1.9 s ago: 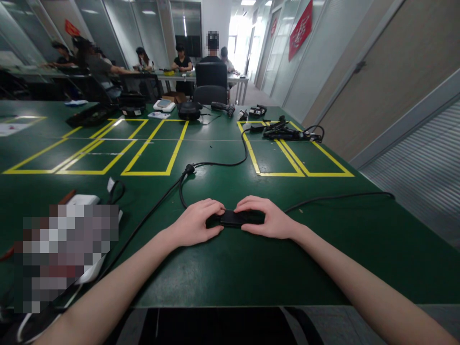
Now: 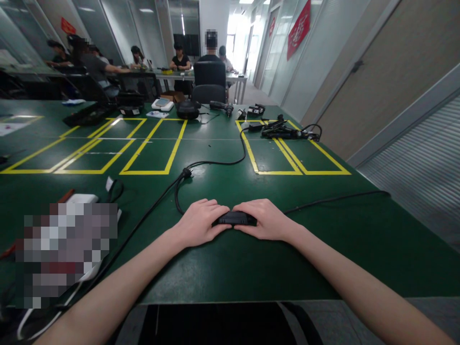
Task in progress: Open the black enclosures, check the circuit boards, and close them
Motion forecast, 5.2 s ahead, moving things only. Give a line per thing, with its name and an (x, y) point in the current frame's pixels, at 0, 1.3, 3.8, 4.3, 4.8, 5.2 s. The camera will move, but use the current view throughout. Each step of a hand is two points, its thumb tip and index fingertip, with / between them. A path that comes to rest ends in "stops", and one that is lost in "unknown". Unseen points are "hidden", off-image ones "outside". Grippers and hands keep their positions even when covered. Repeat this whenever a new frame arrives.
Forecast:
black enclosure lid: (234, 218) (317, 149) hidden hidden hidden (224, 205)
black enclosure base: (234, 223) (312, 156) hidden (276, 184) (222, 253) (225, 247)
circuit board with black cables: hidden hidden hidden (288, 179) (227, 230) (230, 222)
left hand: (230, 225)/(228, 216) (227, 237)/(233, 202) (227, 237)/(228, 215) (227, 237)/(227, 215) (229, 244)/(215, 229) (226, 243)/(225, 206)
right hand: (233, 227)/(232, 217) (314, 153)/(330, 159) unknown

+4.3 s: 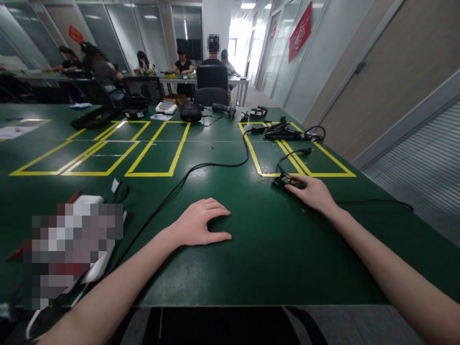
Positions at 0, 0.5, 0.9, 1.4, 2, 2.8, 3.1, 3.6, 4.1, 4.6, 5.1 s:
black enclosure lid: hidden hidden (228, 207) (228, 208) (228, 199) stops
black enclosure base: (280, 186) (227, 256) (230, 250) (230, 250) (230, 228) stops
circuit board with black cables: (292, 181) (231, 232) (235, 224) (233, 227) (228, 214) (227, 211) (227, 211) (227, 211) (227, 211) (228, 208) (232, 215)
left hand: (232, 239)/(231, 217) (233, 247)/(219, 231) (230, 245)/(229, 208) (223, 226)/(221, 215) (219, 212)/(220, 204) (219, 210)/(222, 197) (222, 226)/(225, 199) (220, 226)/(224, 199) (220, 224)/(226, 200) (212, 208)/(215, 209) (213, 214)/(215, 215)
right hand: (285, 186)/(287, 180) (231, 240)/(223, 229) (232, 231)/(227, 219) (233, 235)/(227, 215) (238, 218)/(226, 209) (238, 224)/(230, 199) (240, 227)/(232, 198) (240, 224)/(232, 198) (240, 221)/(233, 196) (248, 208)/(252, 210) (252, 211)/(257, 215)

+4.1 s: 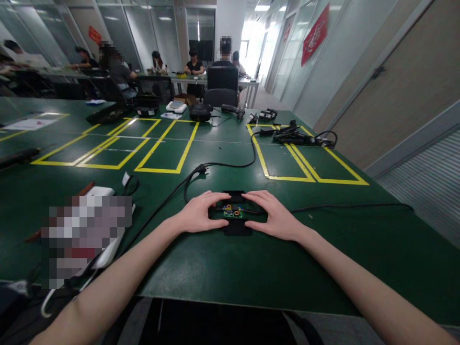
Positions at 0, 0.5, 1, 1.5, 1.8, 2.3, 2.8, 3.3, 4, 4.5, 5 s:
black enclosure lid: (234, 196) (234, 196) (234, 196) (234, 196) (234, 196) (234, 196) (234, 196) (234, 196) (234, 196) (236, 204) (236, 206)
circuit board with black cables: (233, 212) (234, 208) (238, 215) (237, 226) (235, 219) stops
left hand: (225, 223)/(231, 199) (218, 207)/(220, 208) (218, 213)/(221, 214) (218, 224)/(219, 225) (216, 220)/(219, 220) (217, 218)/(220, 218) (219, 217)/(222, 221) (220, 219)/(218, 225) (220, 205)/(222, 201) (221, 207)/(223, 203) (224, 210)/(223, 205)
right hand: (245, 222)/(239, 196) (254, 209)/(257, 212) (258, 212)/(263, 216) (255, 220)/(262, 224) (252, 217)/(256, 221) (253, 217)/(250, 219) (254, 218)/(249, 219) (253, 220)/(252, 226) (251, 202)/(244, 196) (249, 207)/(243, 201) (249, 206)/(244, 202)

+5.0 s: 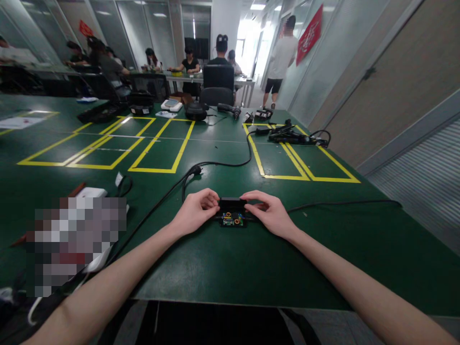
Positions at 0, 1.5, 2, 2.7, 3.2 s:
black enclosure lid: (232, 205) (232, 210) (233, 215) (234, 216) (236, 220)
left hand: (219, 209)/(218, 204) (214, 206)/(219, 206) (224, 218)/(225, 210) (228, 225)/(229, 213) (233, 229)/(224, 226)
right hand: (245, 205)/(239, 201) (245, 214)/(237, 202) (243, 222)/(235, 211) (239, 225)/(229, 212) (237, 230)/(235, 221)

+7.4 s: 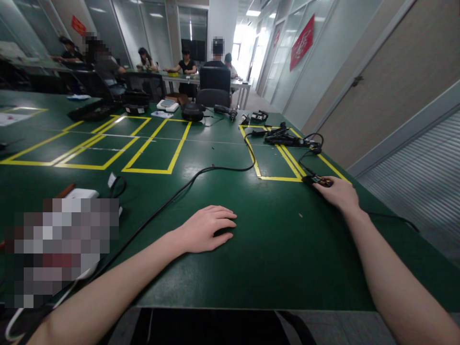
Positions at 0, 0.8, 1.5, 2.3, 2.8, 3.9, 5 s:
black enclosure lid: hidden (226, 214) (242, 205) (229, 200) stops
black enclosure base: (311, 181) (237, 238) (239, 229) stops
circuit board with black cables: (325, 181) (240, 220) (233, 211) (232, 213) (232, 216) (234, 226) (231, 220)
left hand: (231, 235)/(236, 231) (221, 224)/(206, 214) (212, 213)/(202, 218) (212, 216)/(201, 224) (209, 218)/(200, 224) (209, 224)/(194, 227) (216, 218)/(215, 224)
right hand: (312, 183)/(317, 181) (239, 227)/(229, 214) (242, 223)/(233, 204) (243, 228)/(232, 202) (246, 216)/(238, 210) (249, 227)/(255, 229) (246, 221)/(243, 223)

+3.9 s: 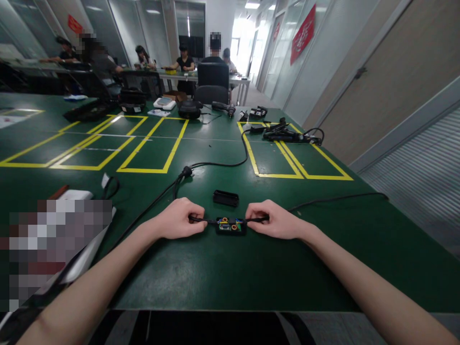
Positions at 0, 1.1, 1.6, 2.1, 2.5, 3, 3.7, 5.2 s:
black enclosure lid: (226, 198) (226, 198) (225, 198) (226, 202) (227, 205) (227, 218) (228, 215) (231, 213)
black enclosure base: (231, 231) (231, 231) (231, 231) (231, 231) (231, 231) (227, 226) (227, 221) (232, 216)
left hand: (205, 224)/(189, 227) (212, 218)/(211, 224) (210, 203)/(213, 197) (213, 207)/(210, 206) (213, 208)/(211, 207) (221, 228)/(217, 218) (216, 222)/(224, 210) (223, 218)/(227, 206)
right hand: (246, 226)/(252, 228) (243, 220)/(240, 222) (237, 205)/(236, 200) (237, 209)/(236, 200) (239, 211)/(234, 199) (239, 224)/(238, 221) (229, 225)/(229, 217) (228, 225)/(230, 216)

